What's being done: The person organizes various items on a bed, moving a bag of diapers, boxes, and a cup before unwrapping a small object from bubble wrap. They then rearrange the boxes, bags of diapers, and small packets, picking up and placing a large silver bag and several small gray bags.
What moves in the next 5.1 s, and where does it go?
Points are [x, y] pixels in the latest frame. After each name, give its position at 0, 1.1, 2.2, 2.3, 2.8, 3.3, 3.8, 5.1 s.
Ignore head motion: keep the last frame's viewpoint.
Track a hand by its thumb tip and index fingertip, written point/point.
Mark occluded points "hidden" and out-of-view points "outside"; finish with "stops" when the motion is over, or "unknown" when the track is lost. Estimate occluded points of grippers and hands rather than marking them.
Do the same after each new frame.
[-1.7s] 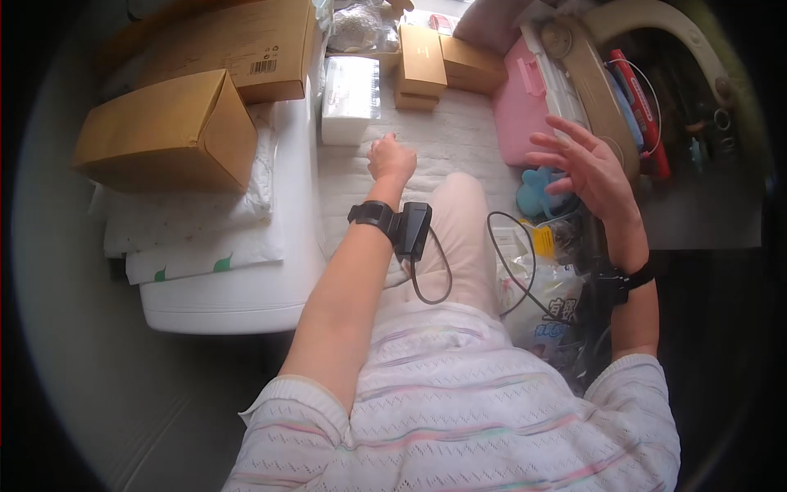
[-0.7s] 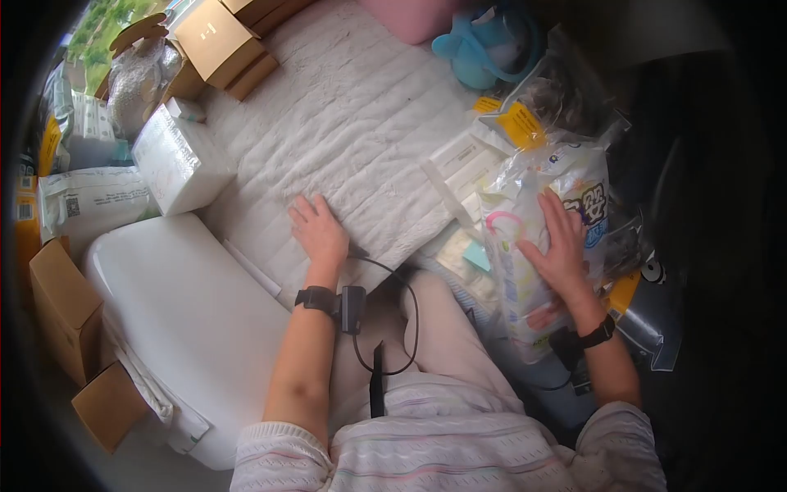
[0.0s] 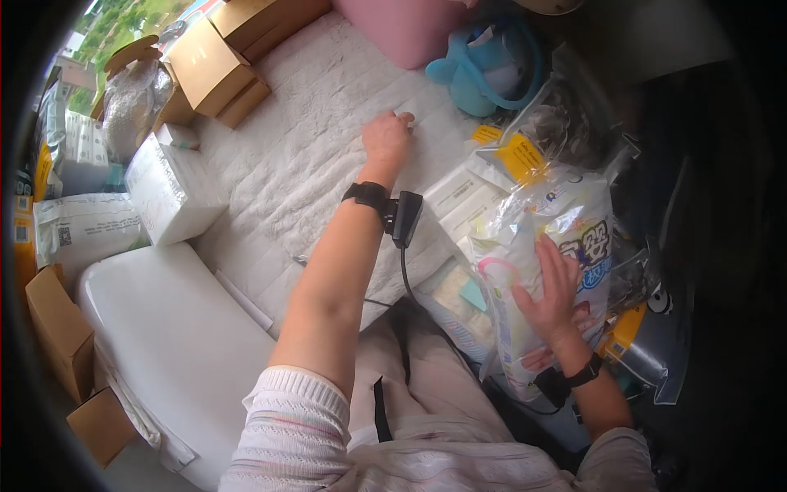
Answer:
white diaper bag with baby picture: [547, 277] [561, 303] [547, 376] [548, 374] [550, 375] [547, 382] [553, 371] [573, 365]
dark pen in clear wrapper: [307, 263] [307, 263] [307, 263] [307, 263] [309, 296] [306, 280] [306, 280] [297, 268]
left hand: [406, 129]/[407, 125] [430, 320]/[438, 313] [286, 302]/[266, 310] [292, 301]/[269, 307] [326, 319]/[308, 309] [309, 323]/[305, 325] [267, 296]/[249, 292] [304, 291]/[299, 288]

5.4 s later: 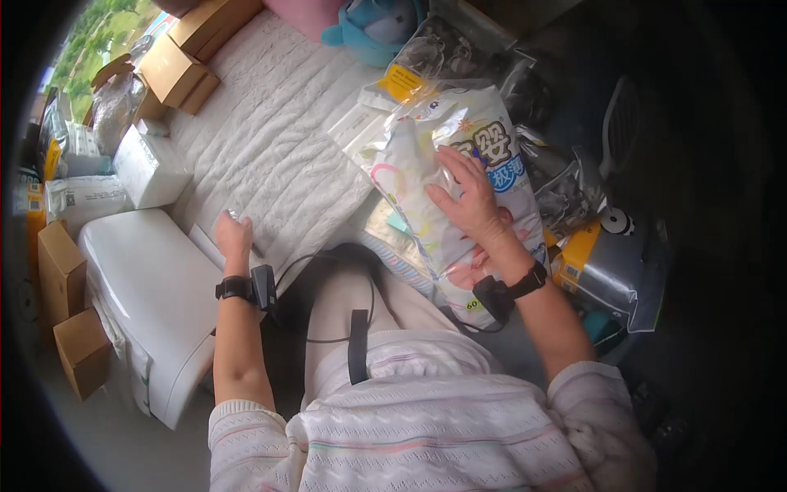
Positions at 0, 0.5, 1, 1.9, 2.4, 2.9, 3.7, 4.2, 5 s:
white diaper bag with baby picture: [457, 197] [462, 205] [463, 212] [436, 231] [437, 233] [439, 230] [357, 264] [175, 259] [160, 211]
dark pen in clear wrapper: [235, 219] [244, 234] [244, 234] [232, 230] [230, 244] [229, 263] hidden hidden hidden
left hand: [246, 222]/[234, 219] [413, 209]/[406, 193] [400, 188]/[401, 181] [254, 239]/[246, 235] [245, 259]/[242, 260] [229, 293]/[222, 285] [206, 400]/[206, 404] [211, 391]/[212, 394] [259, 346]/[261, 341]
right hand: [437, 186]/[443, 156] [515, 208]/[525, 187] [525, 197]/[518, 174] [450, 132]/[448, 131] [450, 132]/[444, 128] [450, 123]/[442, 121] [464, 134]/[445, 140] [261, 4]/[288, 1] [82, 144]/[92, 134]

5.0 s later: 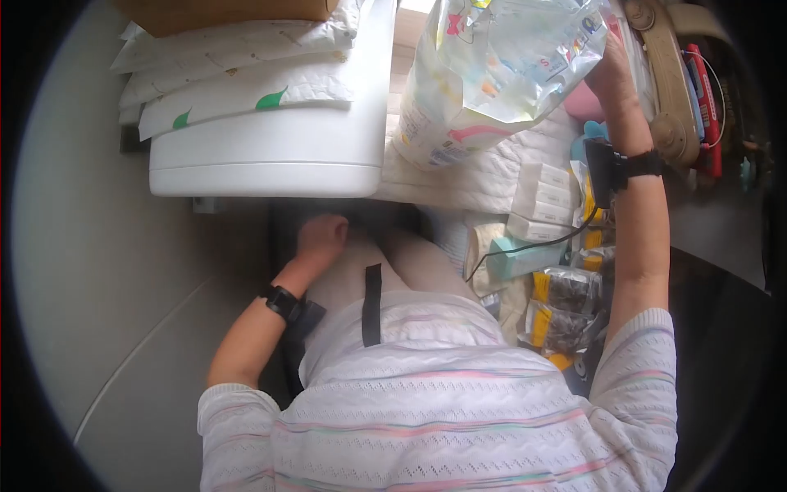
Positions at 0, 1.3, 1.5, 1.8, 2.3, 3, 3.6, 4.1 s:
white diaper bag with baby picture: [498, 74] [431, 58] stops
left hand: [340, 222]/[341, 219] [422, 194]/[421, 193] [424, 202]/[425, 197] [417, 187]/[415, 183] [417, 183]/[416, 181] [412, 193]/[410, 191] [471, 195]/[470, 192] [434, 210]/[433, 210]
right hand: [594, 5]/outside [478, 179]/[472, 177] [481, 176]/[478, 174] [474, 187]/[473, 183] [475, 183]/[492, 172] [513, 231]/[515, 229] [561, 234]/[565, 234] [456, 198]/[441, 197]

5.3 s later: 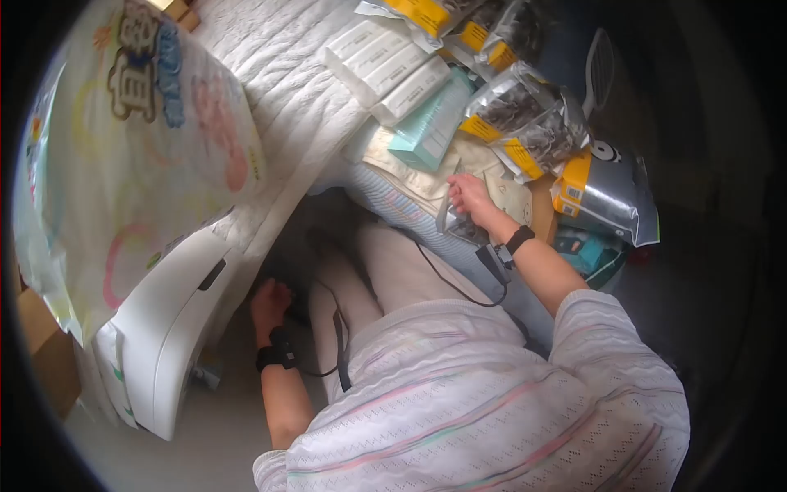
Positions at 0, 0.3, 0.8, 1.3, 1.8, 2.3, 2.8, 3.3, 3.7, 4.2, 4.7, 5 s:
white diaper bag with baby picture: [135, 154] [135, 154] [135, 154] [135, 154] [143, 128] [115, 201] [119, 193] stops
brown cardboard box: [541, 207] [541, 207] [541, 207] [541, 207] [541, 207] [541, 207] [541, 207] [531, 208] [572, 248] [516, 147] outside outside
left hand: [266, 281]/[271, 281] [299, 248]/[302, 249] [325, 221]/[323, 221] [222, 306]/[202, 289] [55, 244]/[47, 239] [53, 345]/[56, 325] unknown
right hand: [453, 179]/[447, 182] [507, 212]/[495, 216] [539, 255]/[541, 260] [413, 171]/[400, 169] [215, 163]/[240, 134] [179, 221]/[179, 174] [531, 230]/[528, 228] [529, 224]/[540, 216] [582, 263]/[594, 249] [593, 190]/[567, 154] outside outside

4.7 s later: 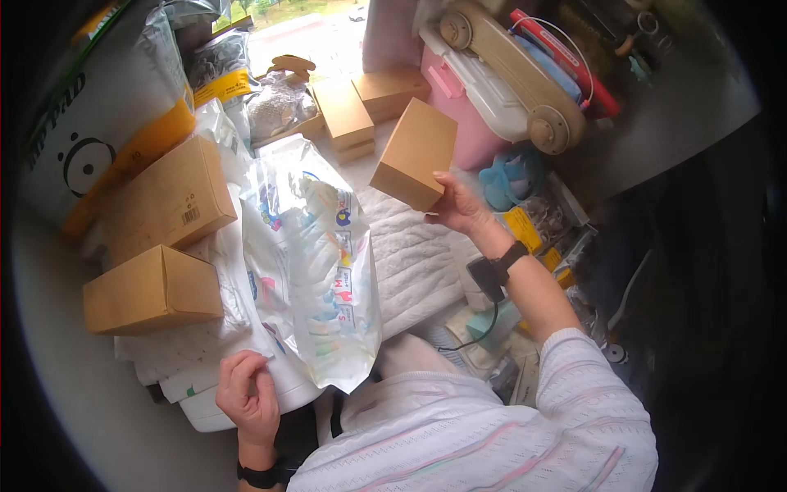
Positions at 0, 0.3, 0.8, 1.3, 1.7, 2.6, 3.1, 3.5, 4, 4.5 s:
brown cardboard box: [414, 154] [380, 97] [388, 77] [385, 73] [386, 71] hidden hidden [367, 43] stops
plain brown cardboard box: [154, 292] [154, 292] [154, 292] [154, 292] [154, 292] [127, 315] [351, 42] [350, 102] [340, 95] [338, 97]
left hand: [258, 370]/[261, 365] [256, 362]/[258, 352] [258, 348]/[253, 334] [258, 353]/[250, 339] [258, 353]/[254, 342] [251, 362]/[248, 356] [253, 356]/[254, 351] [252, 353]/[252, 345] stops
right hand: [441, 172]/[425, 178] [381, 104]/[376, 110] [374, 76]/[375, 88] [362, 79]/[372, 89] [358, 85]/[367, 83] [143, 310]/[109, 268] [440, 26]/[418, 4] [381, 103]/[376, 102] [358, 93]/[362, 92] [332, 119]/[342, 96]

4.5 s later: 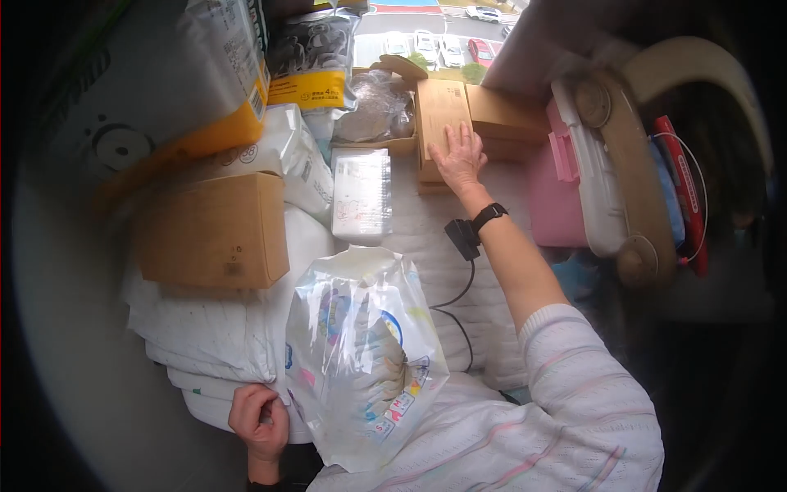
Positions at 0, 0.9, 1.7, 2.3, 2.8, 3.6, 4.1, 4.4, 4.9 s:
brown cardboard box with barcode: [211, 231] [183, 295] [516, 158] [507, 99] stops
left hand: [275, 406]/[273, 398] [268, 407]/[267, 406] [267, 402]/[269, 401] [265, 400]/[267, 394] [268, 396]/[269, 389] [268, 396]/[267, 389] [270, 403]/[272, 399] [281, 411]/[283, 409] [301, 426]/[299, 417]
right hand: [429, 153]/[448, 129] [213, 308]/[186, 251] [534, 189]/[514, 185] [493, 100]/[495, 110] [461, 114]/[466, 97] [470, 89]/[469, 78] [436, 315]/[430, 291] [426, 436]/[424, 420] [469, 484]/[473, 471]

